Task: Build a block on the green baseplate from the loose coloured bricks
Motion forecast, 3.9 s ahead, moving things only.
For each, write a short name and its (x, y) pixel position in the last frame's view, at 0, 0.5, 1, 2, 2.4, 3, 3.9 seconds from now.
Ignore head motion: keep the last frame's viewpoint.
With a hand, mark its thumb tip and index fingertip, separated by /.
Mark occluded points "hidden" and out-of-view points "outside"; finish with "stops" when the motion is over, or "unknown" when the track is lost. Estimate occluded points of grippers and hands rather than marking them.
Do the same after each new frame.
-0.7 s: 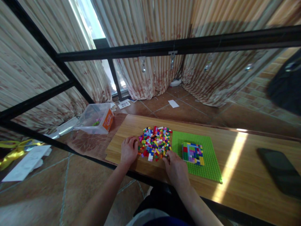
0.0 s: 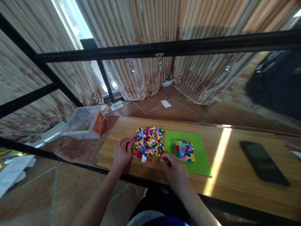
small orange brick: (162, 159) (193, 151) (192, 151) hidden hidden hidden hidden
small yellow brick: hidden (166, 157) (166, 157) (166, 157) (166, 157) (166, 157) (171, 161)
right hand: (163, 159)/(160, 158) (195, 152)/(194, 151) (193, 151)/(192, 151) (192, 148)/(193, 148) (192, 148)/(193, 150) (182, 159)/(180, 157) (173, 162)/(170, 163)

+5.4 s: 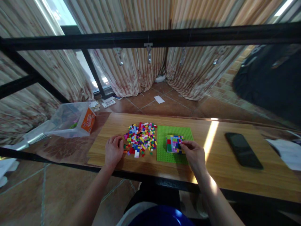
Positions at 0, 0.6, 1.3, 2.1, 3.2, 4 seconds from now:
small orange brick: (151, 153) (151, 153) (151, 155) (181, 144) hidden hidden
right hand: (181, 144)/(183, 143) (175, 152)/(174, 151) (153, 156)/(150, 157) (182, 145)/(179, 145) (180, 143)/(181, 143) (169, 151)/(167, 150)

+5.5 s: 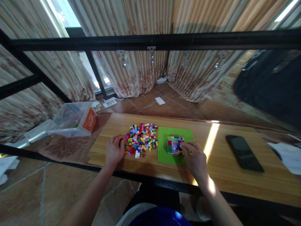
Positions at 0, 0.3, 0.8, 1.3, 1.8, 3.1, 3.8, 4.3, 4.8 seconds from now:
small yellow brick: hidden hidden hidden hidden hidden hidden (173, 160) (183, 147) hidden
right hand: (183, 146)/(180, 145) (181, 146)/(179, 146) (181, 146)/(178, 146) (183, 147)/(181, 144) (184, 151)/(178, 147) (149, 150)/(148, 148) (175, 160)/(171, 157) (186, 150)/(181, 148) (182, 148)/(176, 146)

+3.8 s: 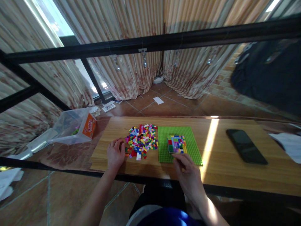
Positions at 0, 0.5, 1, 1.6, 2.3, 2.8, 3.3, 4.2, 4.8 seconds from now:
small yellow brick: (174, 159) (184, 145) hidden hidden hidden hidden hidden hidden hidden
right hand: (176, 160)/(172, 156) (186, 148)/(182, 146) (183, 146)/(177, 145) (185, 145)/(184, 143) (183, 143)/(183, 142) (181, 142)/(183, 140) (183, 142)/(184, 139) (155, 148)/(152, 149) (155, 153)/(152, 152)

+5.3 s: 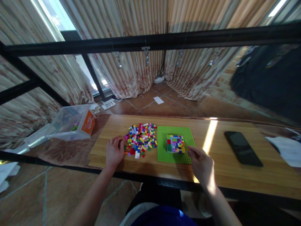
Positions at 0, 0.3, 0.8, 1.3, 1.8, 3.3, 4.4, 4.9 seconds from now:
small orange brick: (188, 148) (183, 145) (183, 144) (183, 143) hidden hidden hidden hidden
right hand: (190, 150)/(187, 148) (185, 145)/(183, 146) (184, 145)/(183, 146) (184, 145)/(185, 143) (183, 144)/(186, 141) (157, 143)/(156, 145) (153, 145)/(151, 145) (149, 151)/(146, 151)

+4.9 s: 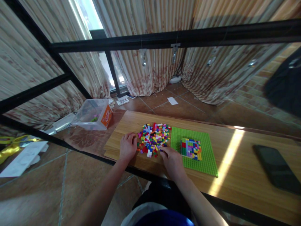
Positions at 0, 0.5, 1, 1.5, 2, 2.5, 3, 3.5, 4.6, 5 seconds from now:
small yellow brick: hidden hidden hidden hidden (162, 152) (161, 154) (201, 158) (200, 150) (200, 151) hidden
right hand: (162, 151)/(158, 150) (161, 152)/(158, 151) (164, 154)/(160, 152) (163, 155)/(161, 156) (162, 153)/(159, 152) (163, 154)/(162, 155) (203, 160)/(201, 157) (202, 151)/(201, 149) (201, 148)/(200, 149) (210, 150)/(205, 151)

